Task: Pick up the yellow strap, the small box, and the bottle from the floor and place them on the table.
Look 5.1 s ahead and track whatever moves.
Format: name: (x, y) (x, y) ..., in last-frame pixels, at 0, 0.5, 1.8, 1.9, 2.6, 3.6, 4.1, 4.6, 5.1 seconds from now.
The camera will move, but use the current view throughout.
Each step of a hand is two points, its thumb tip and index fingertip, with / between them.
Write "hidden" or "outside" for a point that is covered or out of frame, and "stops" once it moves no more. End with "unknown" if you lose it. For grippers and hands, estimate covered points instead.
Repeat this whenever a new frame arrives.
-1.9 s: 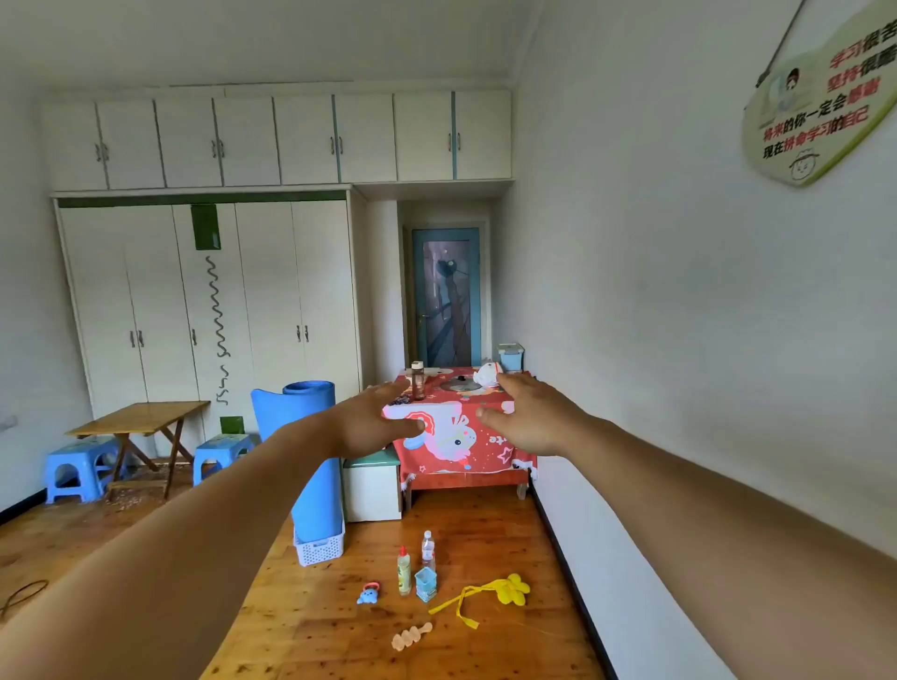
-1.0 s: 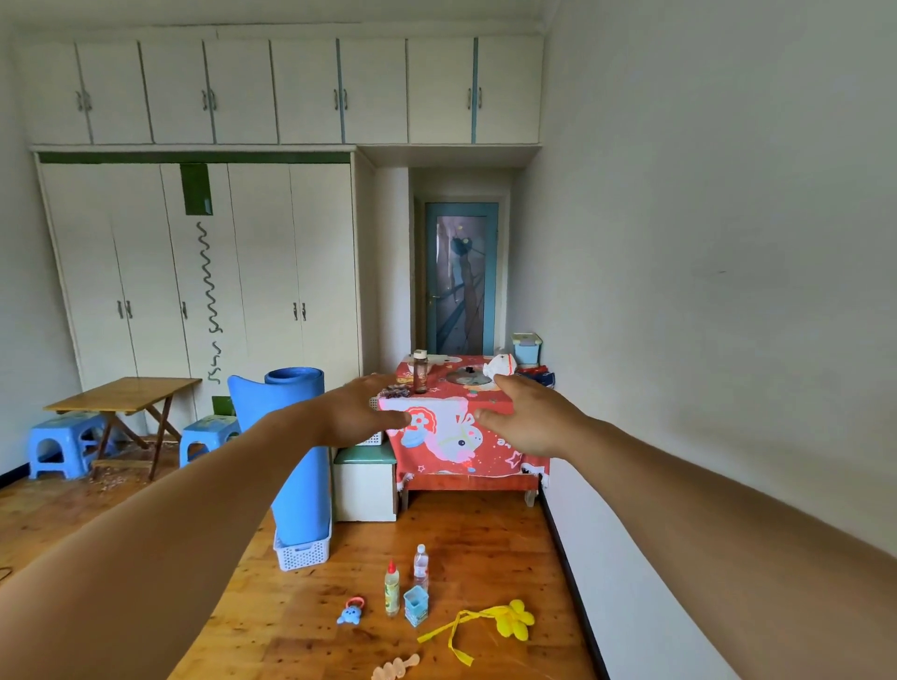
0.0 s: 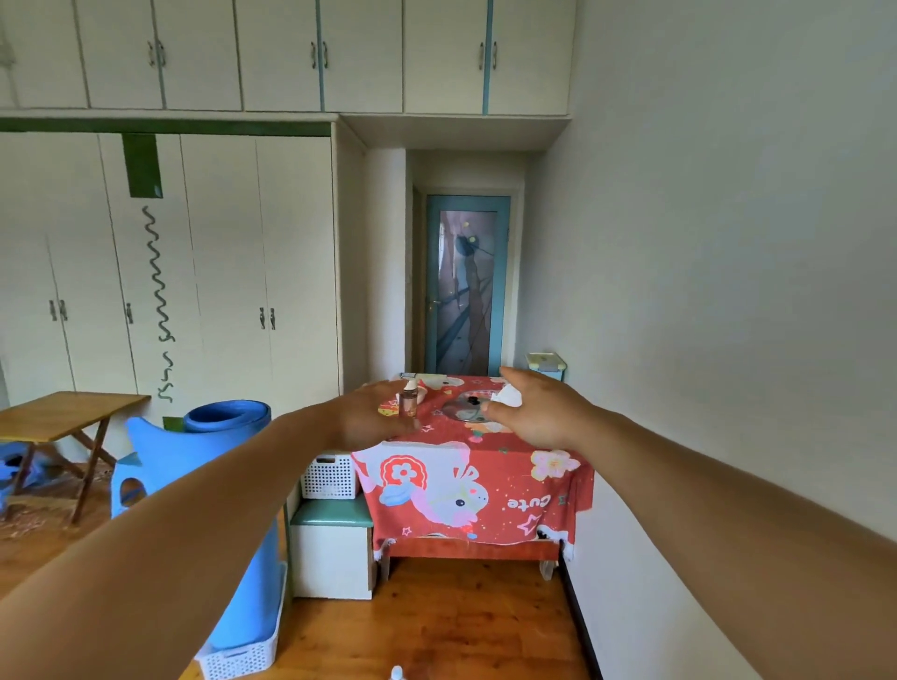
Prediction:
yellow flower strap: outside outside outside outside outside outside outside (486, 632) (493, 427)
small light-blue lattice box: outside outside outside outside outside outside outside (427, 652) (443, 455)
left hand: (421, 419)/(420, 384) (425, 386)/(424, 368) (444, 444)/(436, 425) (447, 472)/(439, 453) outside outside outside (436, 641)/(424, 611) (455, 442)/(451, 421)
right hand: (479, 397)/(499, 362) (462, 375)/(474, 355) (461, 433)/(471, 418) (463, 460)/(474, 446) outside/(499, 671) outside outside (483, 639)/(482, 622) (491, 431)/(493, 417)

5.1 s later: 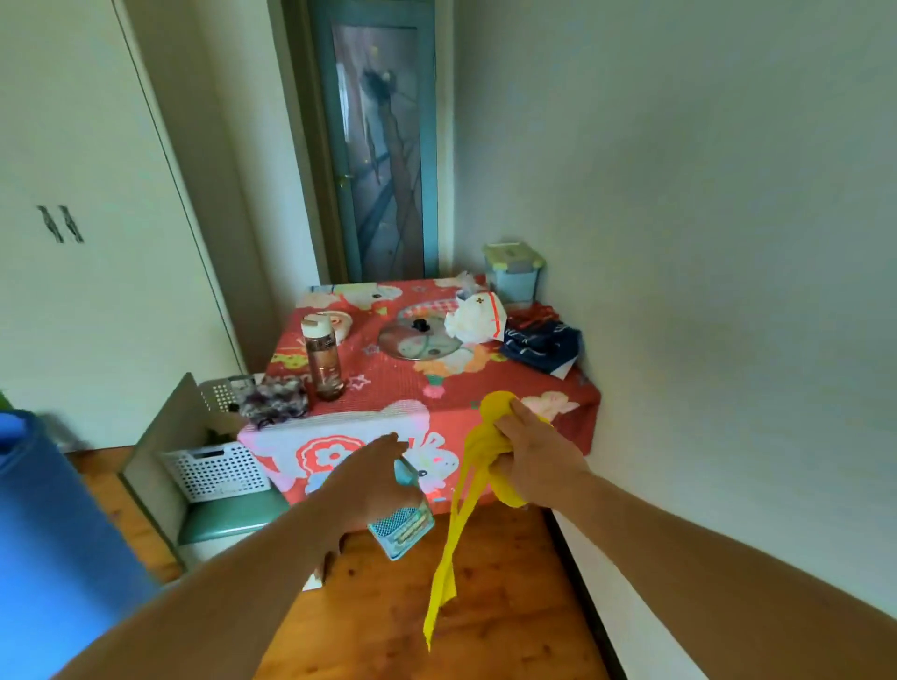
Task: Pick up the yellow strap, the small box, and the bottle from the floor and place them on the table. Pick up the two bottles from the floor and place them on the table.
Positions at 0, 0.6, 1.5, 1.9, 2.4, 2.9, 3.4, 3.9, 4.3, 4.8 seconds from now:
yellow flower strap: (496, 446) (559, 238) (495, 264) (497, 330) (494, 357) (494, 379) stops
small light-blue lattice box: (401, 516) (461, 304) (454, 304) (462, 347) (459, 363) stops
left hand: (423, 494)/(407, 434) (476, 288)/(448, 253) (468, 301)/(451, 279) (473, 342)/(457, 321) (477, 347)/(458, 332) (467, 277)/(451, 264) (432, 232)/(406, 209) (311, 344)/(257, 305) (112, 573)/(23, 517) outside/(110, 644)
right hand: (494, 454)/(490, 417) (526, 264)/(518, 243) (492, 289)/(483, 277) (500, 342)/(488, 333) (506, 357)/(485, 342) (484, 267)/(489, 256) (454, 220)/(457, 195) (346, 317)/(335, 270) (145, 533)/(153, 433) (199, 639)/(198, 546)

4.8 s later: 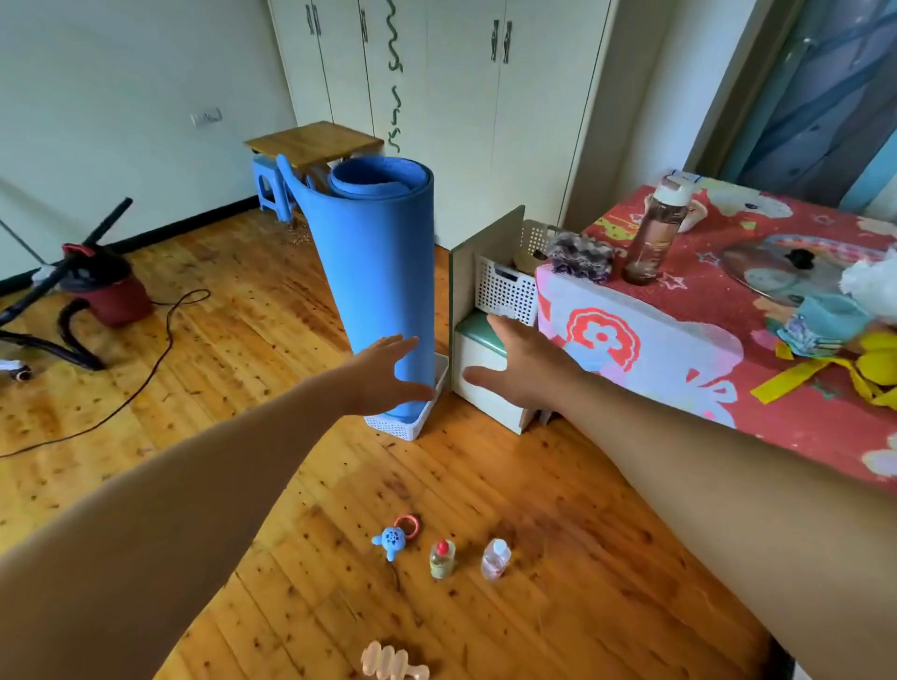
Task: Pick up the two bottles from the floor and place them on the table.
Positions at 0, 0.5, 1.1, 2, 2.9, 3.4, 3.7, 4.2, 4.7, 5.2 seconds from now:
yellowish bottle with red cap: (442, 559) (442, 559) (445, 573) (451, 543) (768, 302) outside (886, 191) (849, 200) (804, 253) (784, 272)
clear water bottle with white cap: (495, 559) (495, 559) (491, 567) (499, 550) (895, 332) outside outside outside outside outside
left hand: (435, 390)/(416, 333) (448, 539)/(438, 495) (452, 579)/(435, 533) (456, 543)/(445, 510) (741, 322)/(763, 267) outside (895, 190)/outside (853, 201)/(865, 171) (820, 251)/(817, 227) (806, 269)/(809, 243)
right hand: (462, 368)/(489, 310) (471, 518)/(497, 480) (483, 567)/(511, 534) (492, 549)/(505, 534) (848, 330)/(895, 276) outside outside outside outside (888, 276)/outside

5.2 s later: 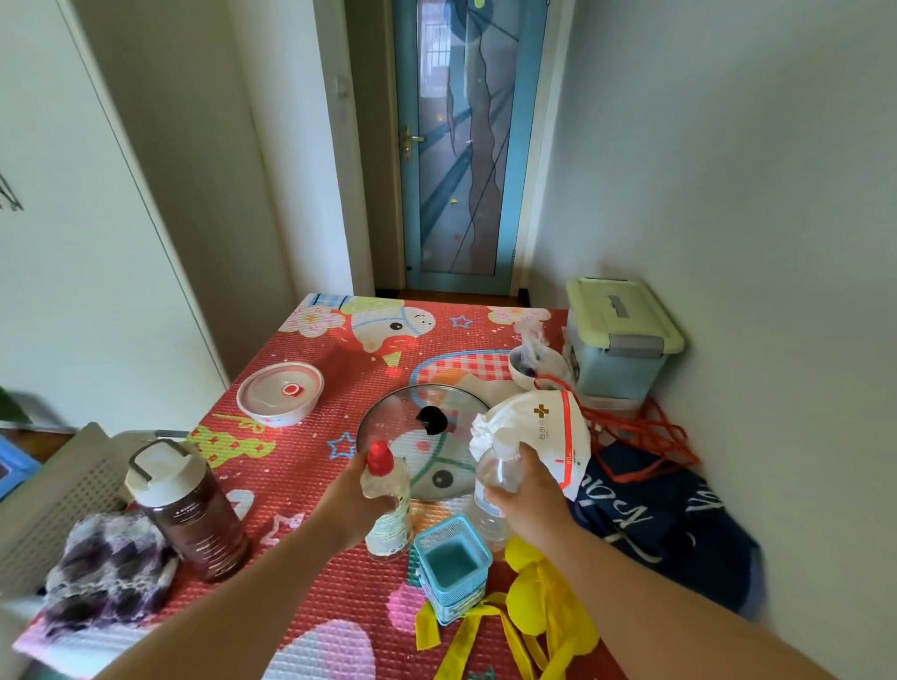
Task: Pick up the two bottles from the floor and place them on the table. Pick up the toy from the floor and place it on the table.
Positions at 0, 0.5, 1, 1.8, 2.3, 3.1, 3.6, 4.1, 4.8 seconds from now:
left hand: (395, 510)/(392, 459) (397, 469)/(392, 412) (369, 442)/(368, 353) unknown
right hand: (482, 484)/(503, 448) (480, 437)/(514, 392) (449, 407)/(492, 337) unknown

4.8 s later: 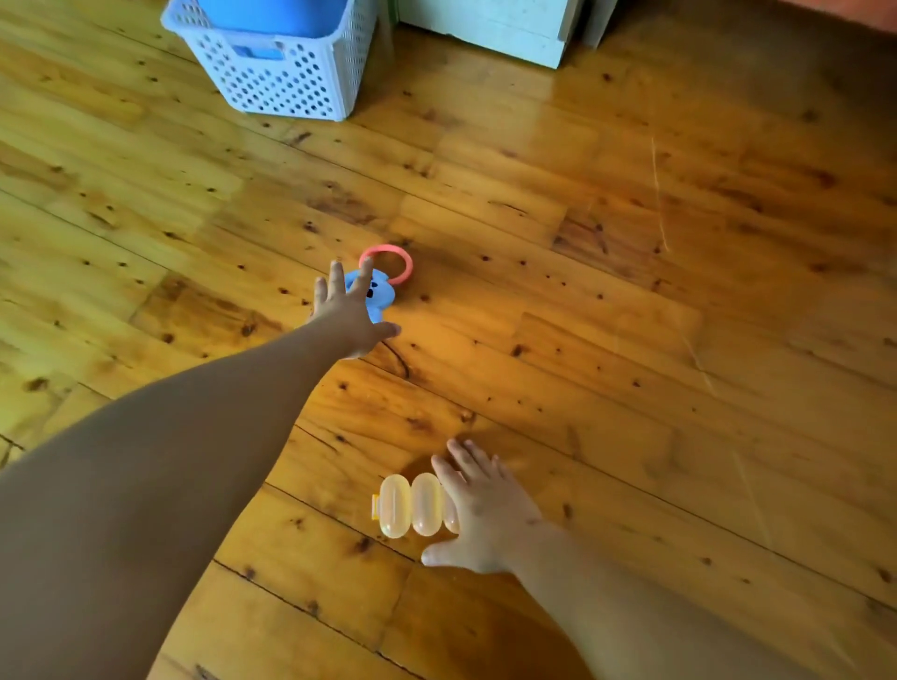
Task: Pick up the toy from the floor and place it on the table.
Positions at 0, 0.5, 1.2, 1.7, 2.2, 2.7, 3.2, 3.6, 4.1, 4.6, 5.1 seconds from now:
translucent orange three-lobed shaker toy: (428, 505) (463, 435) hidden hidden hidden hidden hidden hidden hidden hidden hidden
left hand: (398, 326)/(363, 255) (394, 334)/(381, 281) unknown
right hand: (421, 551)/(432, 448) (464, 468)/(474, 398) unknown

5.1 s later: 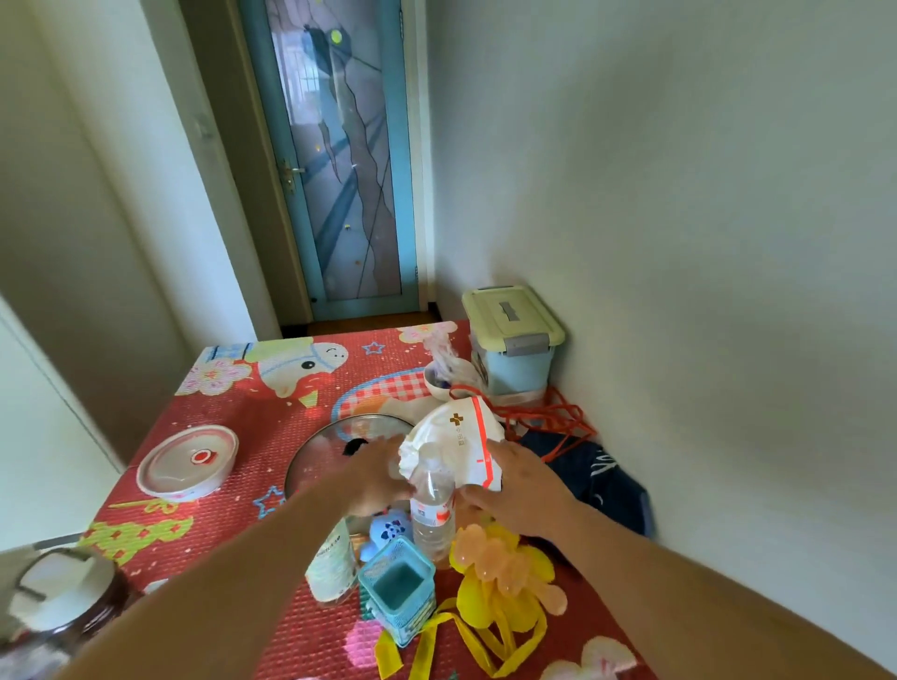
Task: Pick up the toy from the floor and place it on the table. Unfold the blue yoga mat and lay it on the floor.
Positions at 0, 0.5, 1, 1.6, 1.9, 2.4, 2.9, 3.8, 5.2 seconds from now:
left hand: (417, 488)/(405, 428) (325, 423)/(313, 351) outside unknown
right hand: (463, 481)/(484, 439) (386, 393)/(419, 342) outside/(19, 498) unknown

